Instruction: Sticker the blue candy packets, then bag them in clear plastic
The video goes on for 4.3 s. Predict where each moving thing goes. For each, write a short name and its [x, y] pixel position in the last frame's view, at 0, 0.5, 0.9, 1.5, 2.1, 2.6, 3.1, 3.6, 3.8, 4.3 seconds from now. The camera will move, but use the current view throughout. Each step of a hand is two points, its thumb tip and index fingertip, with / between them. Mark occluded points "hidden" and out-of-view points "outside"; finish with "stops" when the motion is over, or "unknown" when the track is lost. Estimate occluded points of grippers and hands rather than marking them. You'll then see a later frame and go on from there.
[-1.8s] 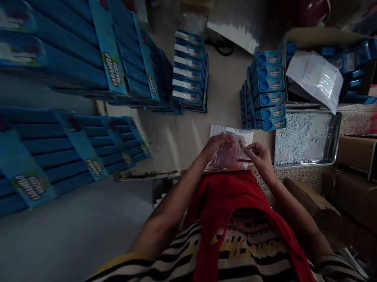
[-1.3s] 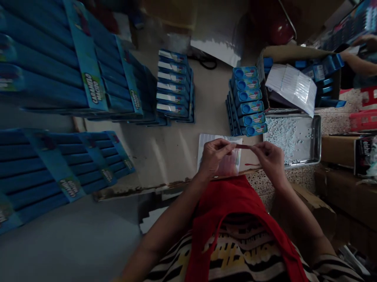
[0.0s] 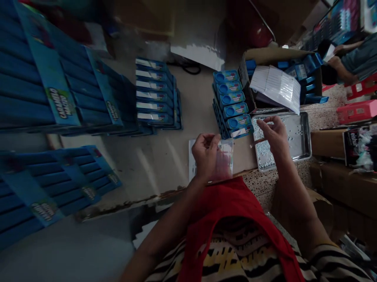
sheet of silver stickers: [217, 161] [217, 161] [217, 161] [217, 161] [212, 160] [210, 162] [205, 166] [205, 166] [207, 165] [206, 161]
silver sticker strip: [259, 140] [242, 137] [231, 125] [232, 125] stops
left hand: [222, 137]/[218, 138] [237, 141]/[234, 145] [226, 127]/[221, 132] [228, 126]/[222, 131] [208, 143]/[204, 136] [198, 147]/[200, 146] [200, 146]/[199, 146] [194, 152]/[197, 152] [194, 150]/[197, 150] [204, 143]/[212, 147]
right hand: [255, 119]/[263, 123] [247, 121]/[255, 118] [239, 117]/[250, 112] [239, 118]/[249, 110] [265, 125]/[267, 124] [218, 154]/[214, 151] [203, 153]/[199, 144] [203, 157]/[200, 153] [203, 158]/[203, 157] [217, 158]/[222, 159]

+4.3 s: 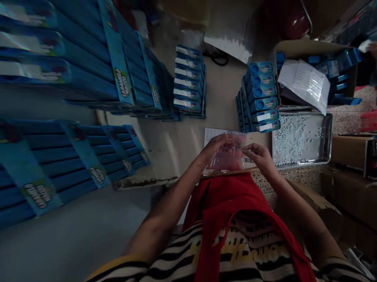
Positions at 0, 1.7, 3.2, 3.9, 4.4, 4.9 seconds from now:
silver sticker strip: [240, 146] [261, 106] [263, 100] stops
left hand: [228, 134]/[233, 139] [252, 106]/[241, 111] [253, 84]/[247, 94] [253, 90]/[245, 99] [254, 95]/[246, 101] [225, 133]/[224, 127]

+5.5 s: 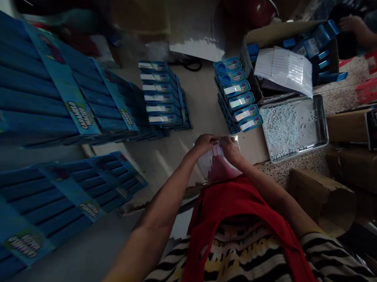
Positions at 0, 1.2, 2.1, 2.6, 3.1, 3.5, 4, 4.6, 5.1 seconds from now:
six-pack of blue candy packets: [237, 95] [237, 95] [237, 95] [237, 95] [237, 95] [237, 95] [237, 95] [237, 95] [229, 101]
silver sticker strip: hidden [226, 134] [220, 61] [222, 64] [213, 49] stops
silver sticker strip: hidden [254, 155] [247, 105] [243, 84] [241, 78] [229, 73] [230, 84] [231, 87] [114, 50]
left hand: [216, 143]/[218, 142] [196, 121]/[220, 128] [214, 67]/[211, 67] [220, 70]/[211, 72] [226, 70]/[218, 68] [219, 70]/[216, 80] [219, 81]/[215, 88] [221, 84]/[216, 94] unknown
right hand: [223, 145]/[219, 138] [234, 132]/[240, 135] [232, 61]/[236, 69] [229, 62]/[243, 69] [234, 20]/[245, 34] [229, 38]/[246, 41] [236, 71]/[244, 64] [235, 70]/[240, 64] [239, 85]/[237, 72]

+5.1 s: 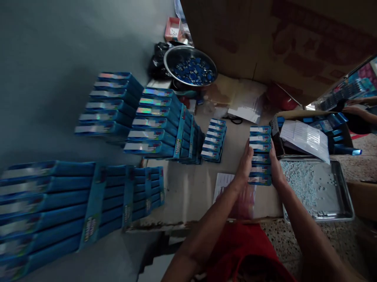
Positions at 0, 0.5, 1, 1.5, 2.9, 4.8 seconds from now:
sheet of silver stickers: [237, 196] [237, 196] [233, 198] [229, 203] [232, 195] [229, 192]
six-pack of blue candy packets: [260, 155] [210, 130] [205, 129] stops
silver sticker strip: hidden hidden hidden hidden [247, 192] [260, 174]
silver sticker strip: hidden hidden hidden hidden [254, 208] [271, 187]
right hand: [270, 147]/[269, 137] [224, 138]/[222, 133] [247, 197]/[245, 189] [243, 192]/[240, 182] [253, 194]/[255, 197] [268, 171]/[275, 175]

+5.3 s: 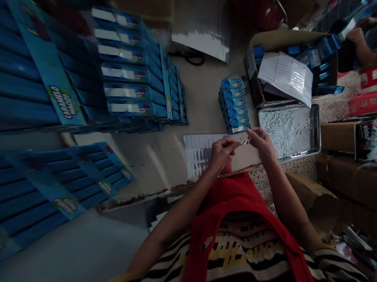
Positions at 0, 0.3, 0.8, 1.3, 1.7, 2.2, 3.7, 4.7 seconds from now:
silver sticker strip: [245, 142] [236, 130] [232, 120] stops
left hand: [240, 142]/[237, 144] [231, 131]/[229, 135] [229, 120]/[228, 125] [233, 120]/[227, 126] [218, 137]/[217, 131] [216, 141]/[217, 142] [212, 139]/[212, 140] [226, 110]/[224, 116]
right hand: [246, 130]/[251, 132] [242, 127]/[251, 123] [239, 118]/[246, 112] [239, 118]/[249, 113] [256, 123]/[257, 123] [225, 145]/[220, 138] [225, 154]/[226, 155] [240, 109]/[242, 113]

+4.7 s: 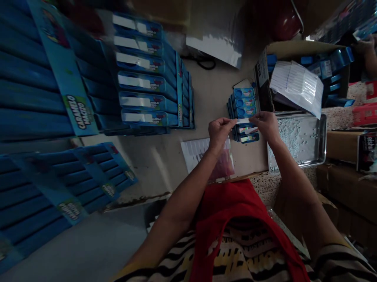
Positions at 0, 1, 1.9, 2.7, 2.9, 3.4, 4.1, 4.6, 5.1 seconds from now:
sheet of silver stickers: [209, 161] [209, 161] [209, 161] [209, 161] [209, 158] [211, 159] [214, 168] [215, 174] [218, 176]
silver sticker strip: hidden [256, 123] [241, 113] stops
left hand: [237, 119]/[233, 124] [236, 117]/[235, 121] [235, 112]/[230, 116] [227, 122]/[224, 122] [195, 148]/[191, 146] [191, 157]/[186, 157] [201, 168]/[200, 160] [200, 161]/[199, 163] [214, 159]/[214, 160]
right hand: [250, 119]/[252, 122] [252, 108]/[265, 111] [248, 107]/[255, 101] [255, 108]/[259, 111] [259, 134]/[259, 140] [230, 150]/[234, 149] [231, 164]/[230, 155] [230, 161]/[231, 160] [224, 162]/[226, 162]

